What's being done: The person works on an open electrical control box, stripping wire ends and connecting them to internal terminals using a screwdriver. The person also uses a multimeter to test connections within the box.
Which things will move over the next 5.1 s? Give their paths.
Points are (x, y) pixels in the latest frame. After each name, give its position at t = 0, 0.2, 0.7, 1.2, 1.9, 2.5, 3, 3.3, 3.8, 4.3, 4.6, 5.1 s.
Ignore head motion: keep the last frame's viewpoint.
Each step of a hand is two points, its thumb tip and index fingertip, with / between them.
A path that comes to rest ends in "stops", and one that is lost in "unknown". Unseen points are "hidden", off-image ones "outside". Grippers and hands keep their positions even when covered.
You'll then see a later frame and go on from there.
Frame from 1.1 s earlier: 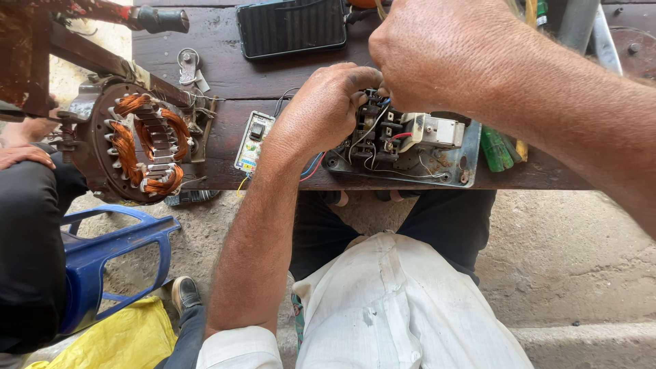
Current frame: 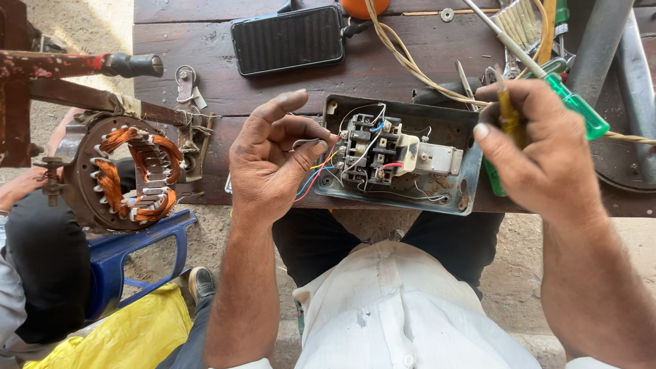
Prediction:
yellow tester screwdriver: (507, 111) (487, 129) (495, 154) (492, 142) (474, 164) (381, 247) (381, 252) (382, 250) (388, 242) (410, 235) (480, 172) (485, 138)
thin black wire: (305, 142) (313, 123) (315, 111) (322, 126) (320, 141) (350, 177) (372, 204) (372, 208) (368, 201) (354, 182) (353, 184) (349, 186)
left hand: (322, 145)/(300, 100) (323, 133)/(320, 118) (327, 127)/(326, 114) (332, 139)/(331, 127) (330, 146)/(326, 135) (357, 206)/(364, 190) (355, 215)/(366, 197) (355, 218)/(364, 203) (353, 212)/(362, 197) (343, 188)/(341, 178) (341, 191)/(328, 149) (335, 192)/(341, 173)
right hand: (482, 126)/(488, 103) (477, 147)/(476, 118) (466, 154)/(469, 135) (475, 152)/(490, 131) (468, 175)/(478, 154) (390, 211)/(370, 197) (390, 213)/(384, 202) (385, 225)/(388, 209) (381, 220)/(388, 205) (393, 210)/(407, 202) (441, 168)/(477, 130) (479, 143)/(491, 129)

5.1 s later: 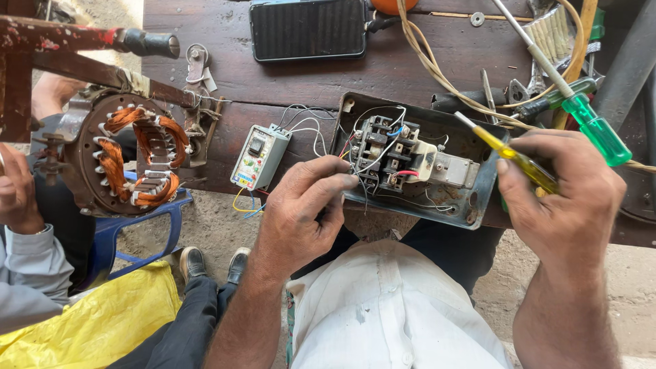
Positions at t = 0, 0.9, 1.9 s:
yellow tester screwdriver: (509, 155) (492, 146) (501, 163)
thin black wire: (363, 191) (362, 171) (382, 183)
left hand: (347, 194)/(356, 177) (353, 180)/(359, 164) (380, 195)/(378, 182)
right hand: (502, 159)/(517, 146) (500, 157)/(510, 152) (401, 190)/(397, 180)

